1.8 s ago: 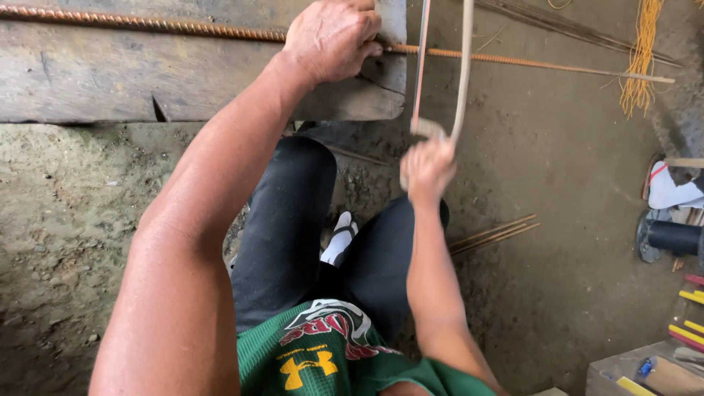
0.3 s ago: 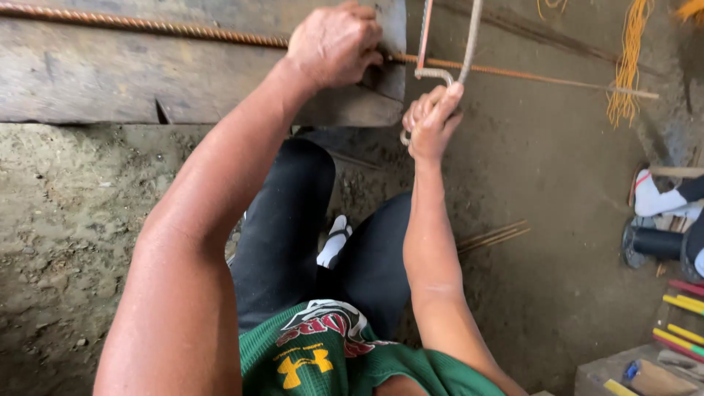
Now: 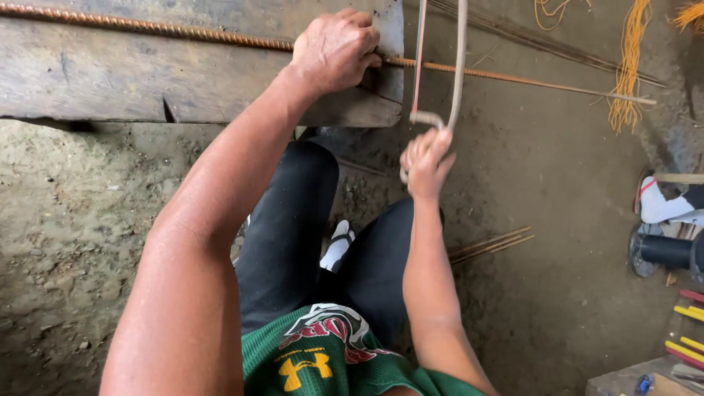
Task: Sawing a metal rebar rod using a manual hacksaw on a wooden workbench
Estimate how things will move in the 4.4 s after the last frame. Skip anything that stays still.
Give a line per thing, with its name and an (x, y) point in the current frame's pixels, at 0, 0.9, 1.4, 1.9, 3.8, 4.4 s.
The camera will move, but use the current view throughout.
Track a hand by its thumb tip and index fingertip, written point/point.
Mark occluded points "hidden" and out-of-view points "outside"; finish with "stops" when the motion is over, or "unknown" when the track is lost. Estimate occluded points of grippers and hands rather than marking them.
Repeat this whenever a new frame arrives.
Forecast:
hacksaw with bent rebar frame: (440, 61) (435, 109) (443, 47) (448, 39) (438, 99) (439, 131)
right hand: (446, 144)/(424, 151) (442, 209)/(422, 220) (450, 135)/(423, 143) (448, 125)/(426, 135) (450, 195)/(428, 202) (449, 222)/(437, 230)

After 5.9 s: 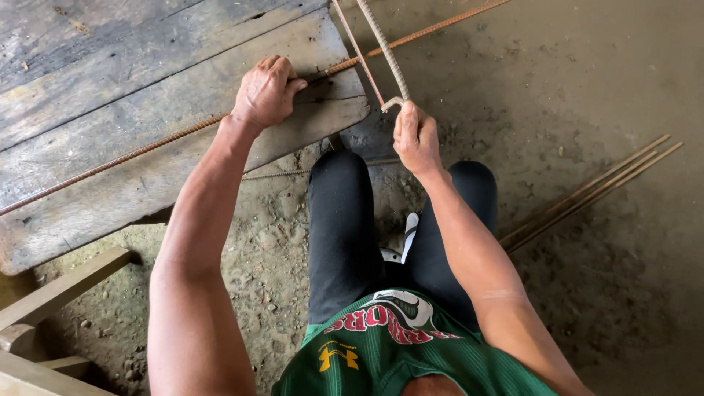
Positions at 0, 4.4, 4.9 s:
hacksaw with bent rebar frame: (376, 53) (399, 42) (410, 94)
right hand: (404, 110)/(412, 128) (439, 111)/(435, 123) (455, 180)/(447, 199)

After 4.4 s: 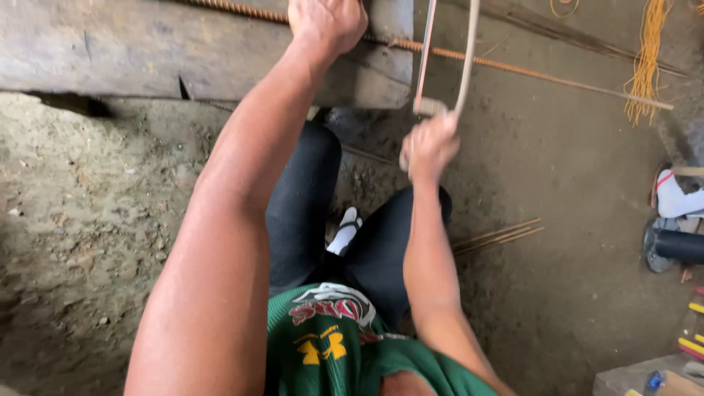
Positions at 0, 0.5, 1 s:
hacksaw with bent rebar frame: (447, 55) (434, 110) (457, 12)
right hand: (447, 138)/(438, 147) (438, 207)/(421, 220) (448, 96)/(423, 120)

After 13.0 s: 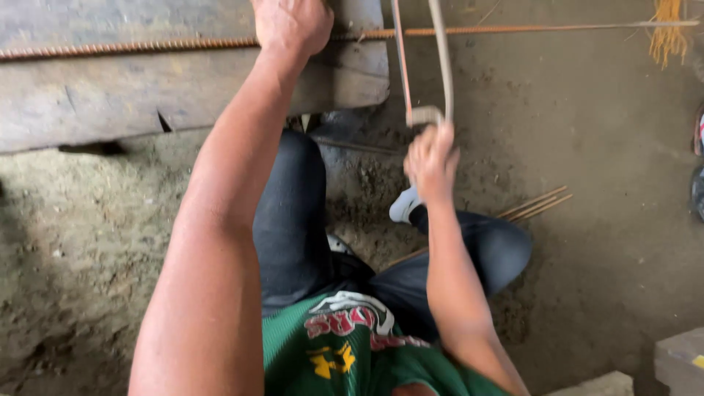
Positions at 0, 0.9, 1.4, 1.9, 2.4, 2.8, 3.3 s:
hacksaw with bent rebar frame: (424, 61) (406, 115) (417, 121) (410, 126) (410, 117) (407, 112) (408, 106)
long rusty rebar rod: hidden (283, 51) (302, 40) (300, 47) (303, 44) (306, 47) hidden
right hand: (441, 142)/(428, 149) (423, 207)/(417, 228) (436, 218)/(422, 237) (425, 225)/(414, 240) (427, 216)/(418, 239) (426, 214)/(422, 240) (425, 204)/(417, 225)

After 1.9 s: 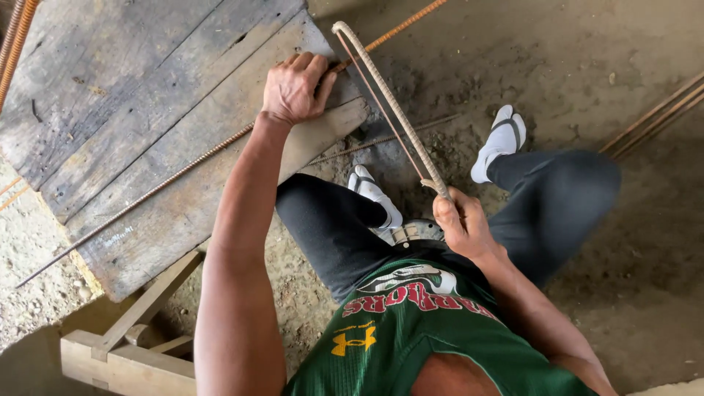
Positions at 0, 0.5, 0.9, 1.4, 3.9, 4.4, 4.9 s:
hacksaw with bent rebar frame: (393, 119) (391, 109) (394, 102) (398, 93) (452, 86) (422, 28) outside
right hand: (441, 205)/(444, 218) (437, 197)/(448, 216) (443, 191)/(457, 214) (450, 177)/(455, 197) (507, 172)/(512, 181) (480, 93)/(467, 91) (441, 36)/(436, 65)

